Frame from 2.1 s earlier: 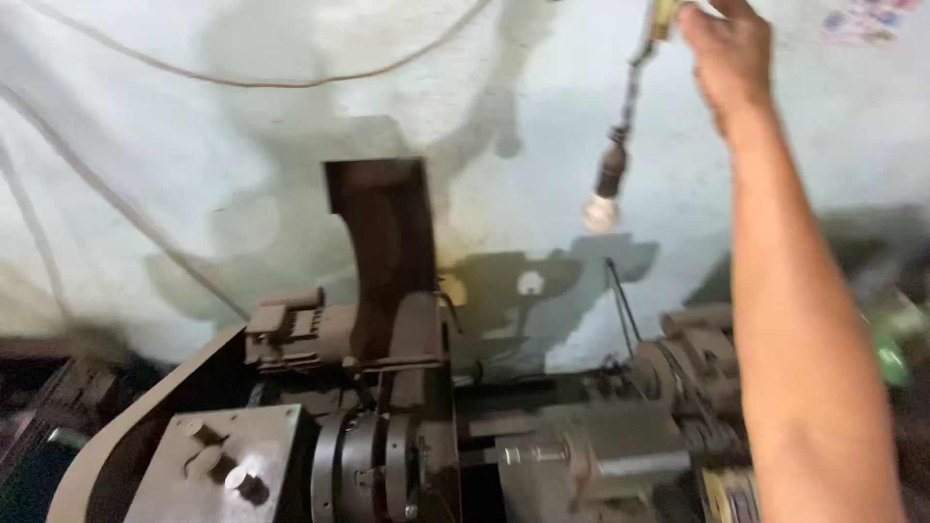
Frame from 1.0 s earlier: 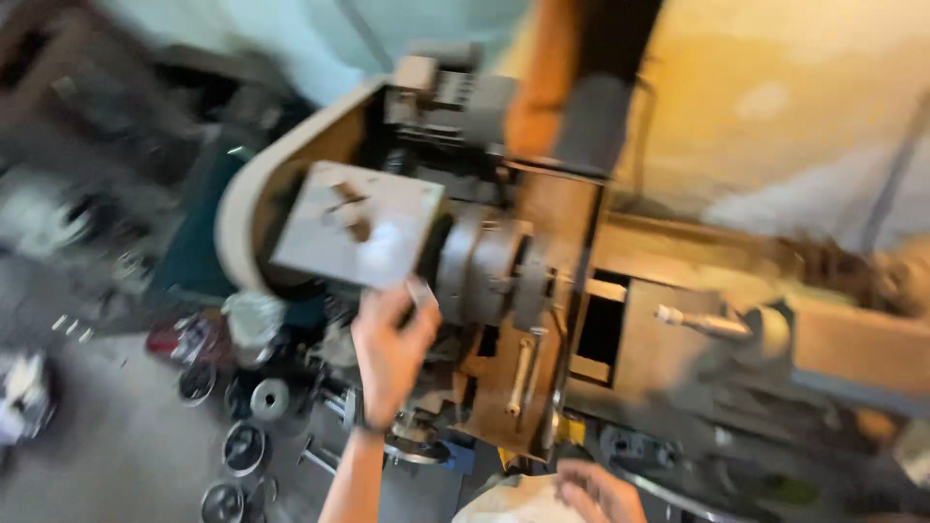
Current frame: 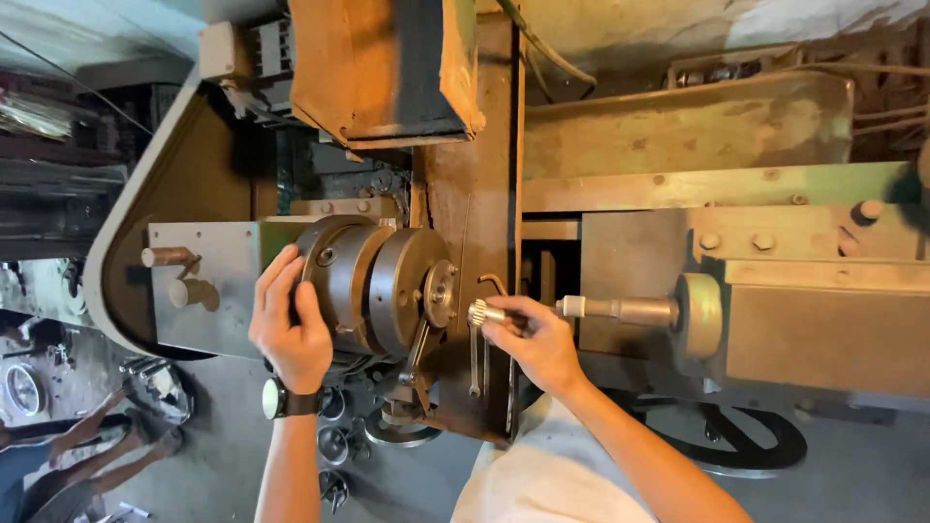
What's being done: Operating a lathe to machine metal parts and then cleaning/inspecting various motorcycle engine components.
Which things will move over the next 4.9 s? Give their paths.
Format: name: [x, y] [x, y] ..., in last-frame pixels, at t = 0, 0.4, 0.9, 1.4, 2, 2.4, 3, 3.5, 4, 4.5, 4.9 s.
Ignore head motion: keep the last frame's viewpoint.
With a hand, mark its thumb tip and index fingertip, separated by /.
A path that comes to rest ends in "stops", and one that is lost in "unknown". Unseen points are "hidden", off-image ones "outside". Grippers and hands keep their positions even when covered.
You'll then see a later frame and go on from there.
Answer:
steel crank pin with roller bearing: [490, 314] [450, 284] [439, 282] [434, 292] [434, 285] [426, 287] [437, 292] [437, 292] [437, 292] hidden hidden
round lathe chuck: [371, 288] [372, 282] [371, 278] [373, 280] [364, 277] [366, 275] [378, 277] [384, 281] [364, 277] [343, 283] [414, 209]
long bent metal lever tool: [511, 370] [511, 370] [511, 370] [511, 370] [511, 370] [511, 370] [511, 370] [498, 376] [484, 427] [399, 466] [423, 401]
left hand: [304, 279]/[298, 256] [308, 272]/[305, 253] [301, 274]/[297, 255] [302, 279]/[304, 260] [297, 278]/[303, 256] [294, 276]/[298, 257] [295, 289]/[289, 274] [298, 296]/[291, 283] [319, 331]/[247, 322] [349, 365]/[321, 360] [474, 251]/[482, 219]
right hand: [488, 330]/[487, 304] [457, 304]/[462, 279] [451, 296]/[453, 266] [458, 281]/[458, 259] [458, 190]/[407, 219] [463, 196]/[415, 216] [497, 442]/[528, 405] [513, 407]/[524, 407] [510, 448]/[519, 461] [439, 477]/[406, 447] [426, 381]/[419, 355]

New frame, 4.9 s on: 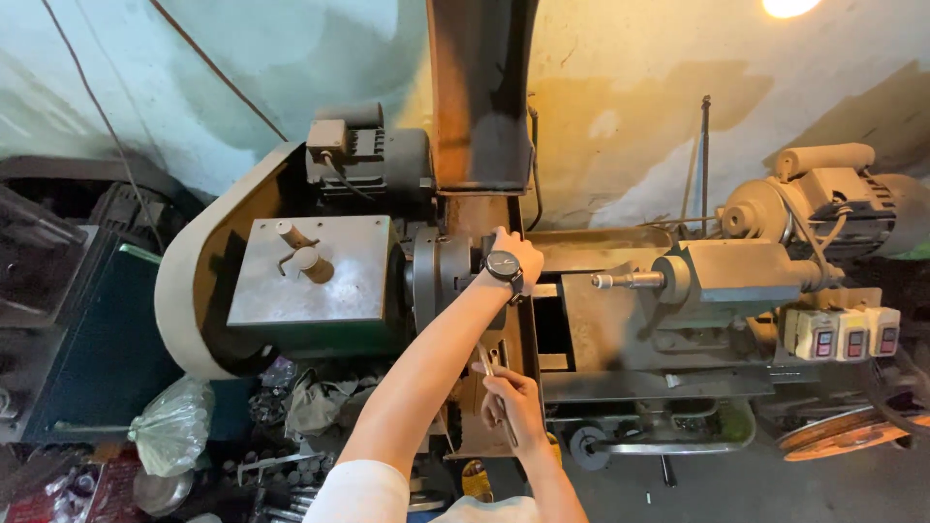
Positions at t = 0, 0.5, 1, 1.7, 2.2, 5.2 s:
round lathe chuck: [453, 278] [446, 282] [444, 285] [439, 282] [432, 284] [411, 278]
long bent metal lever tool: [496, 392] [484, 380] [482, 382] [491, 370] [489, 369] [468, 333]
left hand: [520, 286]/[523, 268] [524, 284]/[517, 275] [529, 290]/[521, 275] [534, 293]/[520, 280] [540, 292]/[519, 279] [312, 294]/[288, 282]
right hand: [492, 381]/[478, 368] [482, 385]/[470, 373] [478, 382]/[467, 369] [484, 376]/[472, 366] [477, 377]/[466, 365] [528, 346]/[531, 327]

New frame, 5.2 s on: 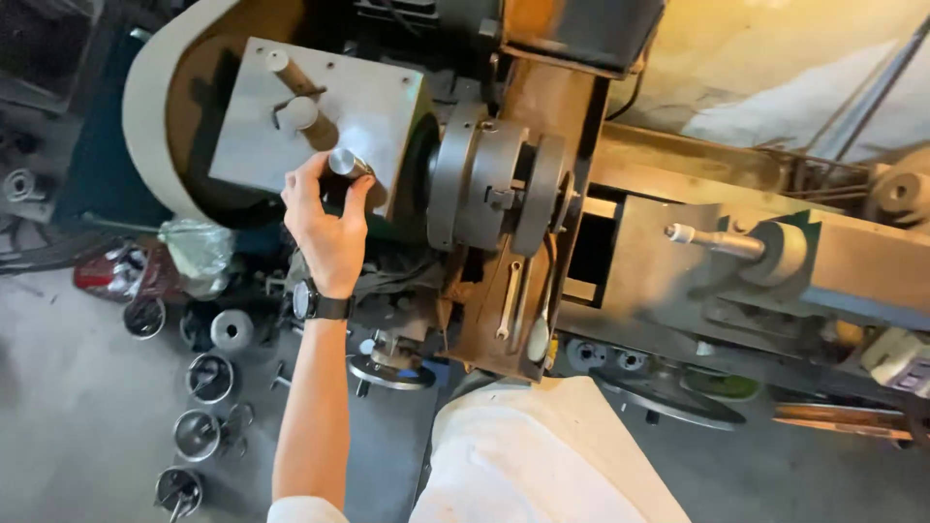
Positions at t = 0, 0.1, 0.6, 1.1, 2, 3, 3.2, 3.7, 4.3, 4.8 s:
steel connecting rod: [562, 211] [562, 211] [562, 211] [562, 211] [562, 211] [562, 211] [562, 211] [562, 211] [562, 211] [569, 142]
round lathe chuck: [497, 186] [497, 186] [497, 186] [508, 189] [507, 189] [494, 199] [501, 195] [491, 191] [478, 170] [475, 173]
small combination wrench: [510, 299] [510, 299] [510, 299] [530, 298] [554, 245] [551, 258] [555, 254] [586, 255] [552, 226] [519, 297]
left hand: [365, 180]/[335, 158] [384, 182]/[350, 158] [482, 221]/[469, 199] [505, 144]/[494, 126] [491, 132]/[466, 108] [472, 162]/[446, 134] [475, 161]/[451, 132] [457, 220]/[428, 188] [570, 174]/[556, 159] [564, 166]/[549, 153]
right hand: [751, 475]/[749, 423] [670, 414]/[676, 378] [520, 281]/[519, 287] [540, 294]/[534, 294] [544, 257]/[546, 256] [547, 281]/[546, 251] [544, 278]/[560, 243] [573, 269]/[601, 233] [535, 272]/[552, 231] [527, 286]/[538, 262]

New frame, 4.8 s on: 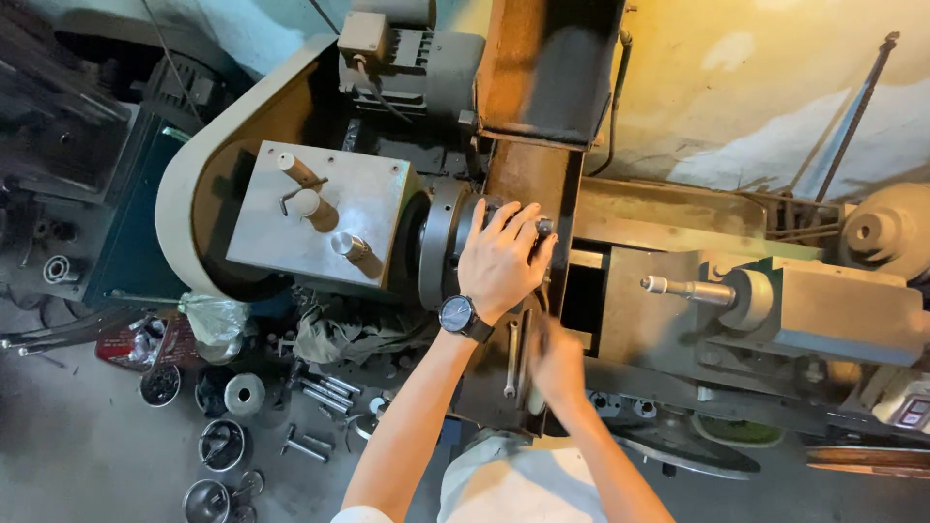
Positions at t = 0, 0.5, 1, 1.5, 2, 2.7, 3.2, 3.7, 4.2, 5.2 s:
steel crank pin with roller bearing: [355, 253] [355, 253] [355, 253] [355, 253] [355, 253] [506, 368] [662, 401] [644, 375] [640, 377] [700, 391]
steel connecting rod: [545, 232] [558, 232] [591, 238] [627, 325] [430, 436] [429, 438] [858, 503] outside outside [819, 464]
left hand: [550, 239]/[536, 227] [553, 240]/[540, 228] [556, 241]/[542, 228] [572, 283]/[581, 262] [483, 407]/[478, 407] [453, 401]/[456, 367] [648, 413]/[648, 382] [610, 372]/[619, 332] [618, 380]/[626, 338] [657, 394]/[656, 361]
right hand: [528, 343]/[537, 319] [557, 279]/[562, 260] [556, 263]/[551, 270] [580, 279]/[570, 271] [421, 365]/[418, 312] [495, 390]/[493, 351] [667, 427]/[666, 384] [644, 390]/[656, 363] [641, 398]/[652, 366] [748, 357]/[682, 359]

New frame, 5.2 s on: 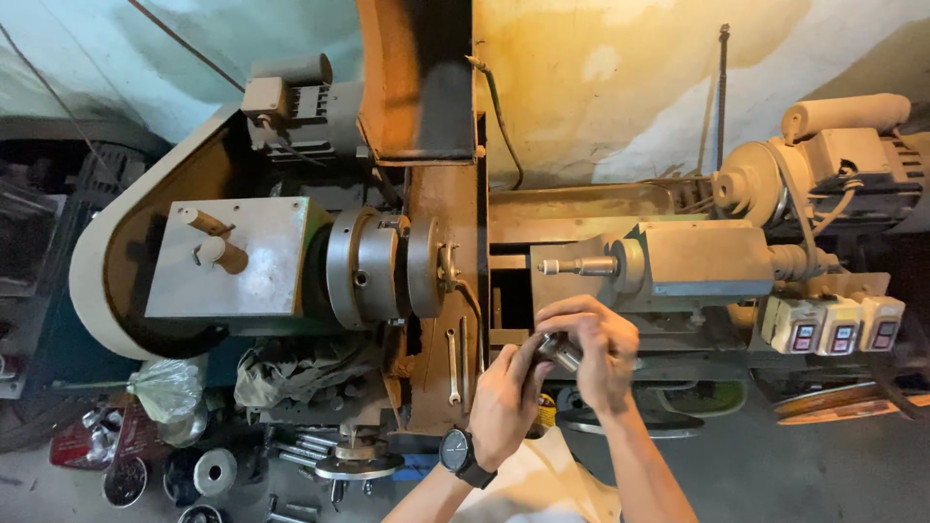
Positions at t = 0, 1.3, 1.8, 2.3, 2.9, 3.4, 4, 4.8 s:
steel crank pin with roller bearing: [564, 353] [560, 365] [558, 355] [553, 357] [549, 354] [543, 384] [572, 377] [551, 344]
steel connecting rod: [538, 359] [539, 371] [548, 378] [530, 370] [534, 368] [510, 383] [535, 391] [566, 387]
left hand: [545, 368]/[537, 338] [540, 377]/[535, 345] [554, 390]/[545, 374] [536, 373]/[536, 345] [534, 375]/[531, 354] [504, 400]/[503, 389] [546, 420]/[542, 416] [570, 450]/[542, 371]
right hand: [588, 313]/[548, 329] [583, 337]/[560, 349] [600, 335]/[572, 355] [569, 314]/[551, 337] [566, 321]/[554, 339] [526, 409]/[525, 362] [572, 399]/[546, 356] [581, 323]/[568, 356]

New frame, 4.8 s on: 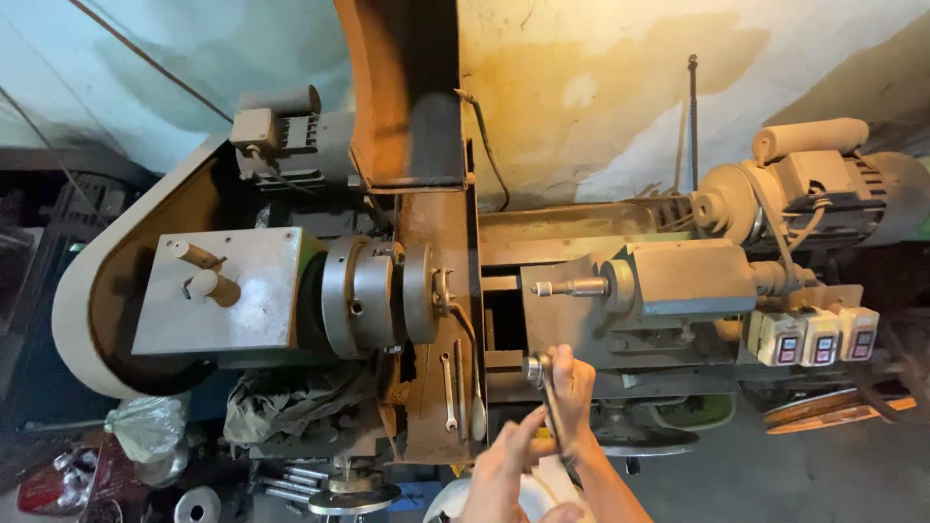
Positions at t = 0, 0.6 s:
steel connecting rod: [552, 411] [505, 386]
left hand: [559, 477]/[529, 398] [492, 414]/[483, 352]

